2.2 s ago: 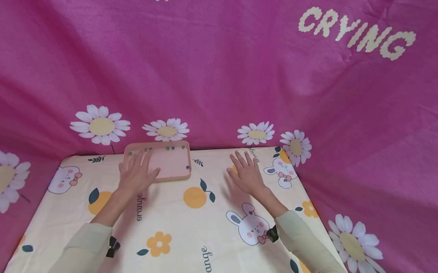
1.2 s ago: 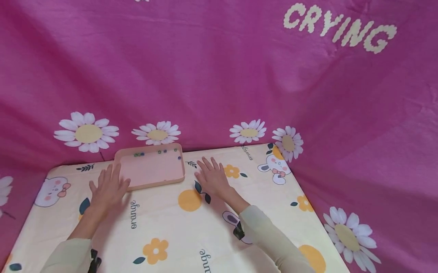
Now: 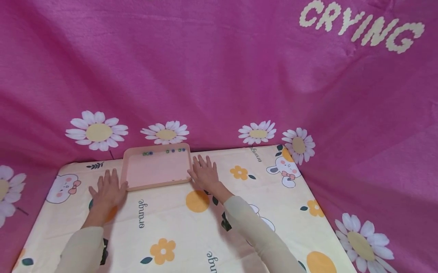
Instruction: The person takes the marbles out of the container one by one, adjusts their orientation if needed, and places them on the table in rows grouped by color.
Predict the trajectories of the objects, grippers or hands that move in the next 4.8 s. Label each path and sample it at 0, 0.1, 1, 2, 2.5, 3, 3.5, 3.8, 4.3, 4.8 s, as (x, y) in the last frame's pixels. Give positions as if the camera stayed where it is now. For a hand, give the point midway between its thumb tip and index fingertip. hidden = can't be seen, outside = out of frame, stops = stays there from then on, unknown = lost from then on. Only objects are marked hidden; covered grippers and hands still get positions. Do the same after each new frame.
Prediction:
pink plastic tray: (157, 166) (157, 166) (157, 166) (163, 166) (170, 166) (178, 166) (183, 165) (187, 166) (192, 166) (195, 167)
green glass marble: hidden hidden hidden hidden hidden hidden (177, 152) (186, 153) (199, 153) (201, 153)
left hand: (129, 174) (129, 174) (131, 174) (136, 174) (143, 173) (151, 172) (157, 171) (160, 171) (166, 172) (169, 174)

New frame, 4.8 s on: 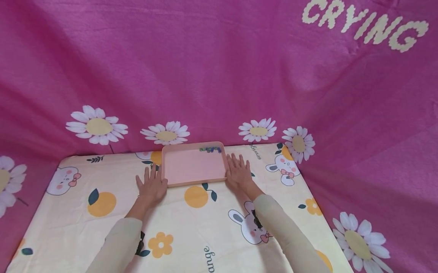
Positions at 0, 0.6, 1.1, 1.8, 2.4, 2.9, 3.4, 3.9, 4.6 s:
left hand: (168, 170) (170, 168) (170, 168) (191, 161) (195, 160) (199, 157) (199, 154) (201, 153) (202, 150)

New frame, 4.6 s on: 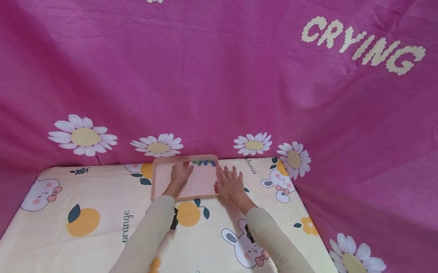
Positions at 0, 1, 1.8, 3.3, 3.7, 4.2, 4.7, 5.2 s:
green glass marble: (194, 162) (194, 163) (194, 163) (193, 164) (201, 174) (211, 200) (212, 215) (208, 224)
left hand: (195, 162) (197, 161) (198, 162) (197, 164) (206, 172) (216, 198) (216, 213) (213, 220)

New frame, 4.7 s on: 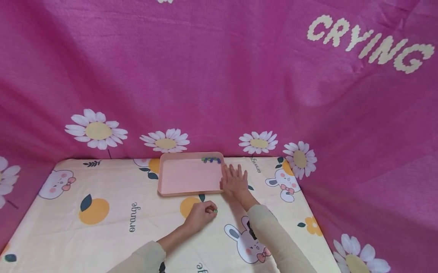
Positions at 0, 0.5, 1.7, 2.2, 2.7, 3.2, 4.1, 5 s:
green glass marble: (216, 211) (212, 219) hidden (212, 224) stops
left hand: (220, 209) (216, 216) (217, 214) (210, 182) (208, 167) (208, 166) (208, 163) (207, 162)

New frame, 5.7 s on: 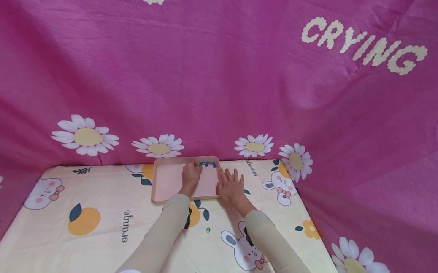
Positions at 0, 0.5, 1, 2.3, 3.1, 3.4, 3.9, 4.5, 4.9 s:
green glass marble: (198, 164) (199, 163) (199, 164) (196, 166) (202, 182) (201, 191) (200, 208) (197, 223) (197, 227)
left hand: (204, 165) (204, 164) (204, 165) (201, 165) (207, 180) (206, 189) (205, 206) (201, 219) (202, 225)

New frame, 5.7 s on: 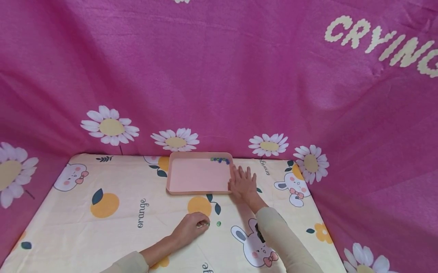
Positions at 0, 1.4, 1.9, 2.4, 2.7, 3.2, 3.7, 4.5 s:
left hand: (212, 221) (213, 168) (215, 163) stops

